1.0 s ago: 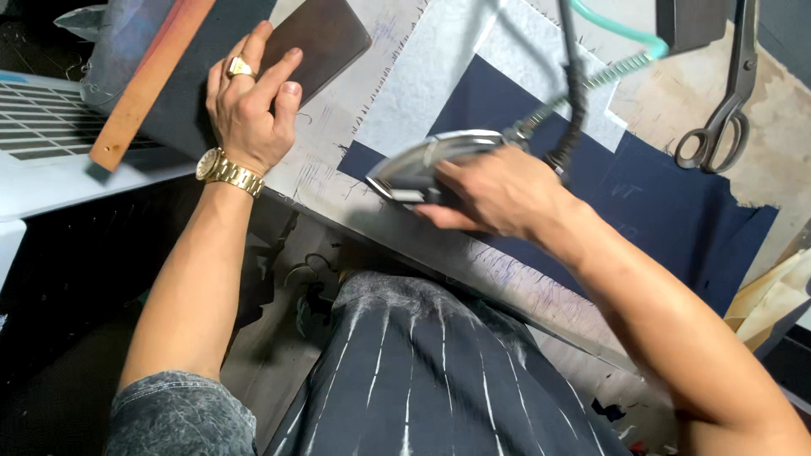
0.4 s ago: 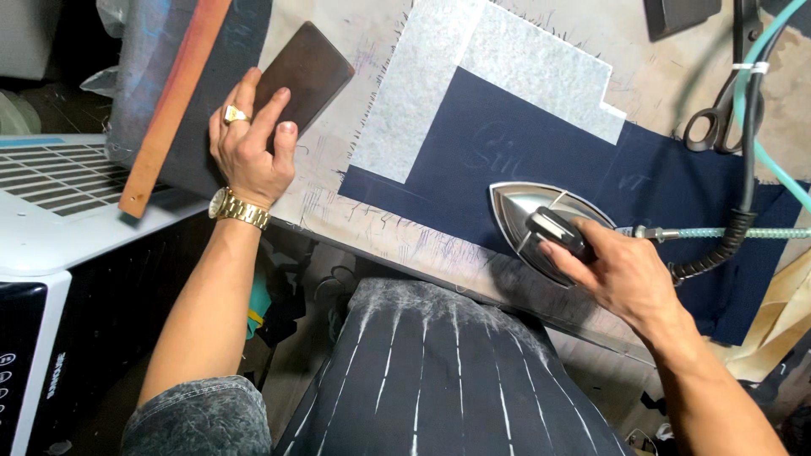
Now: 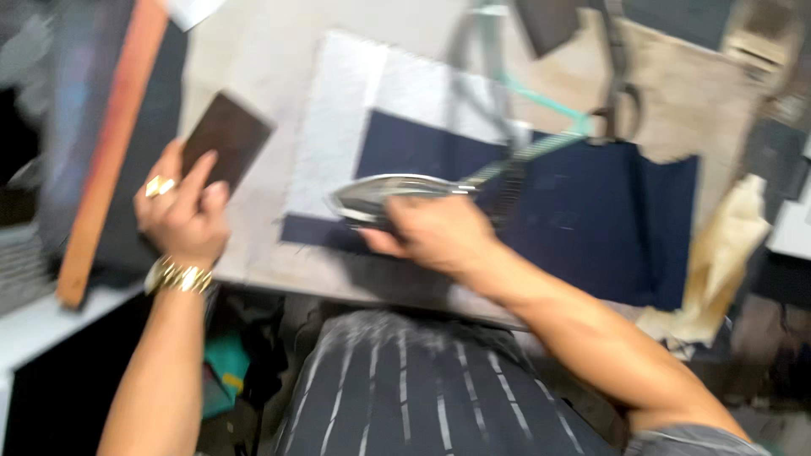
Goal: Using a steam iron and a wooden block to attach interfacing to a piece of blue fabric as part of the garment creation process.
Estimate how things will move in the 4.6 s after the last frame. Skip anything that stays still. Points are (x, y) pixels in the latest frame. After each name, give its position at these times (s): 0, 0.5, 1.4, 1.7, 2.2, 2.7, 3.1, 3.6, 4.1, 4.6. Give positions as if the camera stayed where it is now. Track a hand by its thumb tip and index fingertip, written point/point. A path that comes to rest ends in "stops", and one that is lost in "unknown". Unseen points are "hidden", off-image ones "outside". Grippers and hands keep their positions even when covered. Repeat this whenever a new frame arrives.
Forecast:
steam iron: (399, 205) (480, 167) (534, 252) (429, 215) (549, 200) (684, 246) (796, 36) (773, 41) stops
dark brown pressing block: (226, 146) (235, 156) (237, 155) (232, 154) (223, 156) (514, 201) (518, 115) (408, 180) (367, 60) (390, 82)
large tailor's scissors: (617, 73) (617, 73) (617, 73) (617, 73) (617, 73) (617, 73) (617, 73) (621, 43) (632, 8) (632, 8)
left hand: (215, 182)/(213, 156) (221, 187)/(217, 162) (230, 185)/(219, 161) (224, 185)/(216, 161) (238, 189)/(210, 158) (478, 238)/(477, 204) (485, 160)/(475, 126) (415, 208)/(390, 182) (383, 94)/(352, 62) (405, 127)/(382, 90)
right hand: (366, 230)/(403, 216) (477, 151)/(508, 158) (534, 277)/(554, 256) (404, 235)/(448, 231) (580, 175)/(593, 206) (751, 214)/(731, 231) outside (612, 110)/(615, 96) (683, 196)/(694, 186) (654, 231)/(676, 247)

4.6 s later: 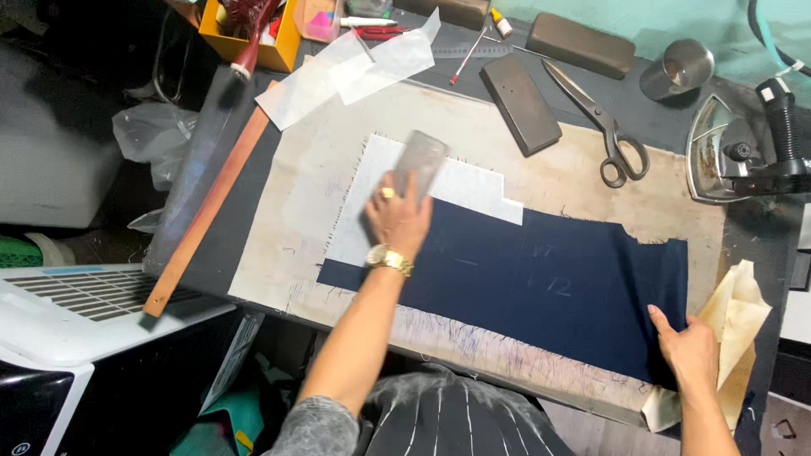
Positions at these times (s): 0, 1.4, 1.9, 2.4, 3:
dark brown pressing block: (417, 167) (552, 239) (344, 227) (329, 199) (258, 209)
navy fabric piece with white interfacing: (507, 269) (617, 337) (623, 316) (607, 299) (535, 245)
left hand: (429, 201)/(414, 175) (529, 273)/(530, 244) (352, 251)/(334, 227) (340, 227)/(325, 202) (387, 280)/(403, 261)
right hand: (653, 306)/(680, 326) (627, 320)/(650, 309) (651, 306)/(678, 292) (541, 310)/(559, 298) (428, 354)/(437, 342)

